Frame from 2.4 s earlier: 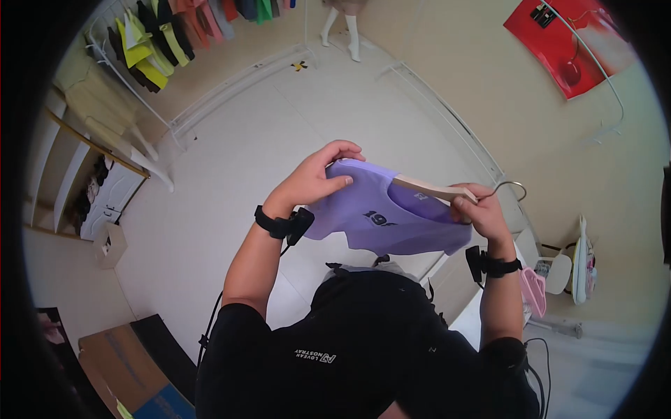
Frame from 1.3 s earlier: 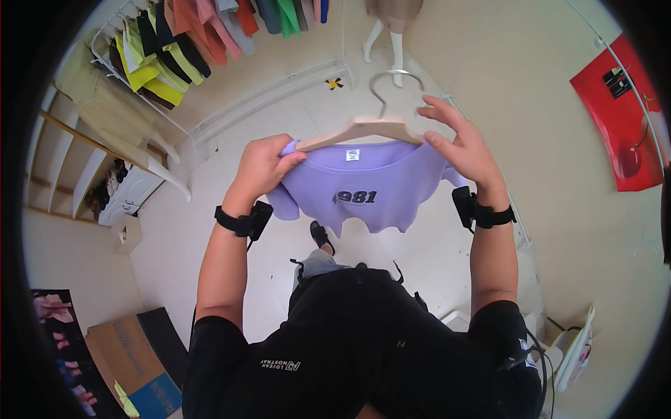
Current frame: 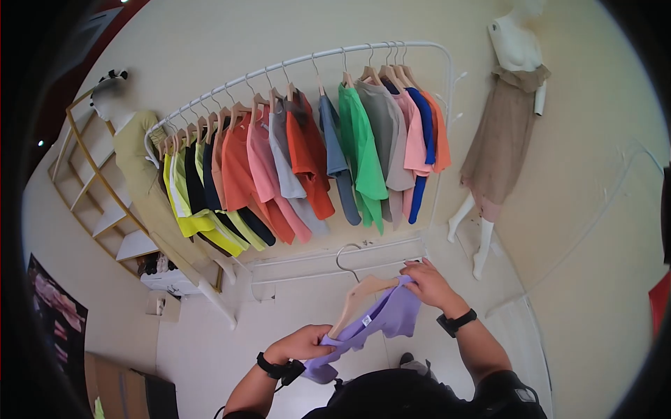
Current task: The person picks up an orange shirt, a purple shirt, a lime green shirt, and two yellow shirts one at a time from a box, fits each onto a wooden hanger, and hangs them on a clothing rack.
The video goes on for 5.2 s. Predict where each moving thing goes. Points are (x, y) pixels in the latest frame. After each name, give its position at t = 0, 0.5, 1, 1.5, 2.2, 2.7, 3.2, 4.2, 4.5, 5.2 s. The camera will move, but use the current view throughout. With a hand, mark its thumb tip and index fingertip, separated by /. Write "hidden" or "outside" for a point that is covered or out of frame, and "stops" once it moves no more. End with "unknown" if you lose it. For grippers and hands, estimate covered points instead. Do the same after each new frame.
purple T-shirt: (377, 319) (339, 247) (318, 163) (321, 169) (333, 179) stops
wooden hanger: (365, 287) (301, 169) (303, 85) (305, 88) (306, 92) (306, 92) hidden hidden hidden hidden
left hand: (331, 348)/(341, 336) (311, 222)/(311, 218) (305, 110)/(302, 113) (307, 118)/(299, 108) (344, 367)/(337, 367) outside outside outside outside outside
right hand: (407, 286)/(406, 273) (422, 254)/(425, 240) (430, 239)/(434, 232) (432, 251)/(436, 247) (454, 320)/(455, 322) (414, 337)/(421, 338) (310, 374)/(315, 374) (183, 379)/(186, 379) (186, 365)/(189, 367) (96, 400)/(95, 401)

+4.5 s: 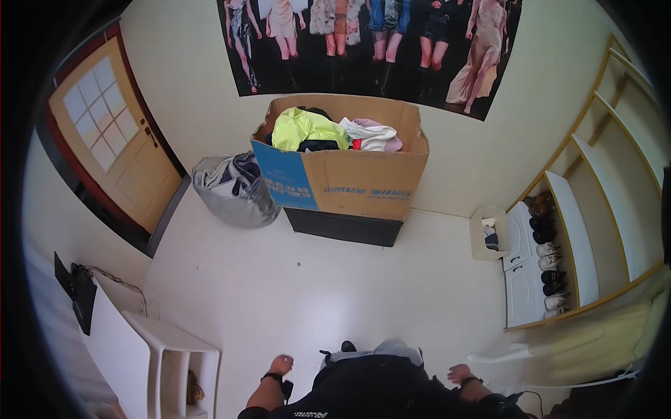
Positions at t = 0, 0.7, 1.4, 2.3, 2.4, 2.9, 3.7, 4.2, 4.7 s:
lime green PALM T-shirt: (306, 129) (306, 129) (311, 117) (297, 204) (294, 211) (247, 268) (193, 276) (159, 298) (146, 362)
left hand: (293, 361)/(292, 362) (312, 346)/(309, 350) (253, 147)/(273, 146) (231, 227)/(231, 225) (227, 245)/(227, 242) (224, 333)/(218, 327) (180, 269)/(170, 276) (148, 317)/(144, 312) (132, 382)/(126, 385)
right hand: (446, 371)/(443, 373) (332, 143)/(329, 137) (271, 149)/(269, 151) (331, 168)/(324, 171) (320, 169)/(314, 173) (240, 202)/(236, 215) (176, 270)/(176, 263) (144, 286)/(142, 286) (129, 343)/(127, 342)

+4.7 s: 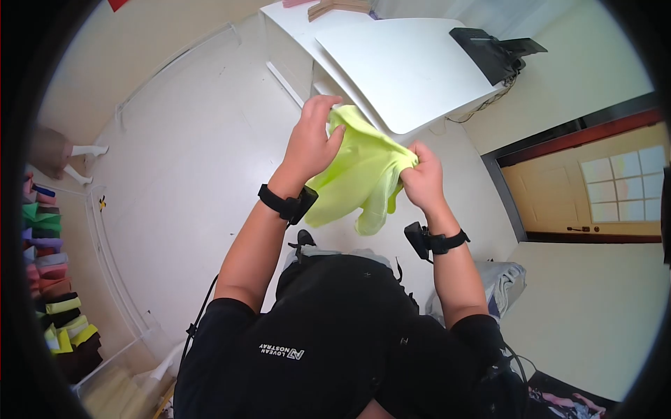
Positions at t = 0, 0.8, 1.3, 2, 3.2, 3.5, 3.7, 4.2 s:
lime green PALM T-shirt: (360, 173) (314, 52) (289, 16) outside outside outside outside outside
wooden hanger: hidden (334, 4) (334, 4) (334, 4) outside outside outside outside
left hand: (338, 126)/(339, 107) (252, 59)/(259, 50) (236, 24)/(237, 25) (237, 9)/(228, 7) outside outside outside outside
right hand: (402, 165)/(405, 165) (353, 30)/(350, 24) (327, 14)/(322, 14) (307, 15)/(309, 17) outside outside outside outside

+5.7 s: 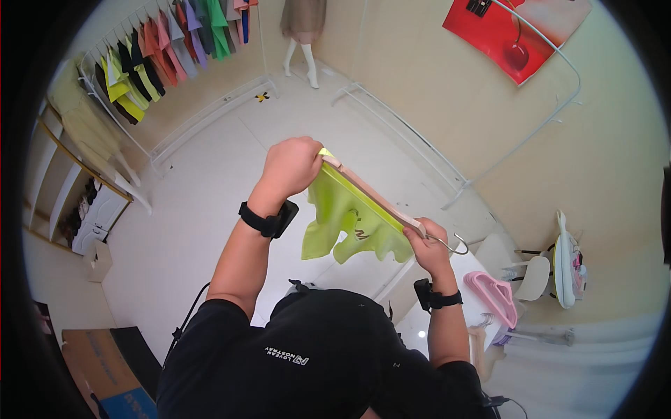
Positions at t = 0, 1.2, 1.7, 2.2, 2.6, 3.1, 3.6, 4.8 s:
lime green PALM T-shirt: (351, 218) (317, 236) (322, 240) (339, 240) (329, 228) (303, 204) (311, 186) (262, 88)
wooden hanger: (404, 218) (375, 240) (354, 237) (356, 214) (343, 184) (310, 161) (294, 164) (247, 54)
left hand: (314, 155)/(317, 154) (274, 188)/(284, 182) (295, 205)/(306, 194) (312, 210)/(311, 204) (290, 186)/(288, 180) (280, 182)/(277, 175) (286, 203)/(275, 204) (245, 105)/(236, 112)
right hand: (406, 229)/(408, 227) (380, 252)/(384, 246) (375, 252)/(378, 246) (397, 242)/(402, 220) (414, 241)/(416, 233) (342, 172)/(370, 145) (304, 143)/(322, 146) (253, 61)/(250, 63)

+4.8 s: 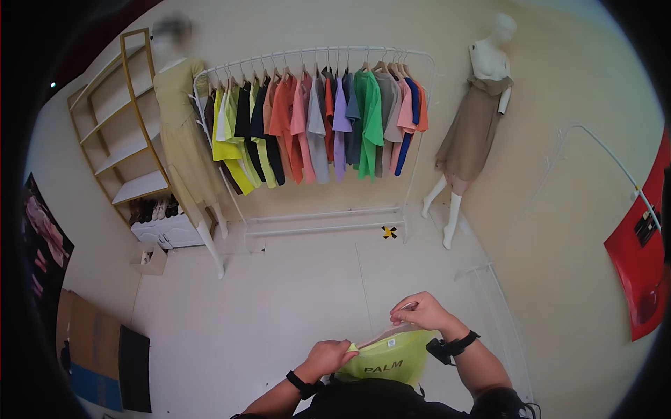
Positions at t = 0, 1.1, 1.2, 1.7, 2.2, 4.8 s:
lime green PALM T-shirt: (388, 358) (275, 143) (277, 136) (291, 100) (298, 104) (239, 130)
wooden hanger: (390, 329) (281, 82) (284, 77) (291, 58) (296, 69) hidden
left hand: (357, 355)/(343, 351) (272, 105)/(262, 112) (274, 96)/(265, 102) (285, 71)/(278, 75) (297, 101)/(291, 97) (196, 383)/(203, 385)
right hand: (395, 317)/(390, 312) (396, 193)/(394, 192) (394, 196)/(393, 196) (390, 187)/(389, 187) (376, 185)/(375, 185) (141, 284)/(143, 285)

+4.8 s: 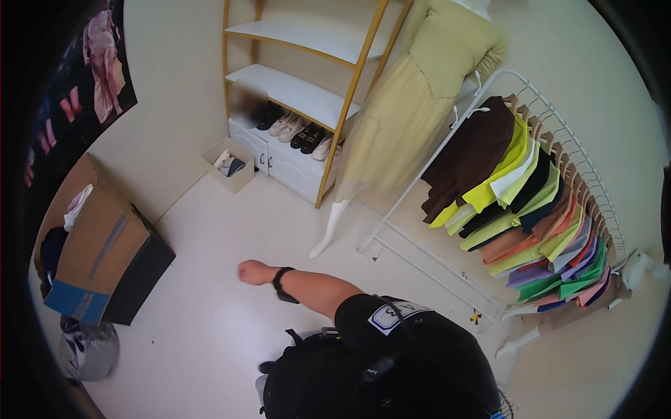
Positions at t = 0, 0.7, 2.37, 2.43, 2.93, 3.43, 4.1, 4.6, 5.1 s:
navy blue garment: (52, 249) (52, 249) (64, 272) (61, 271) (54, 273) stops
left hand: outside/(271, 418) (141, 396)/(143, 394) (143, 366)/(145, 365) (139, 364)/(139, 361) (137, 368)/(140, 367) unknown
right hand: (241, 277)/(241, 277) (254, 311)/(256, 312) (58, 257)/(55, 255) (51, 254)/(50, 251) (52, 263)/(47, 262) (91, 244)/(95, 242) (107, 230)/(115, 228) (109, 216)/(113, 201) (106, 225)/(106, 226)

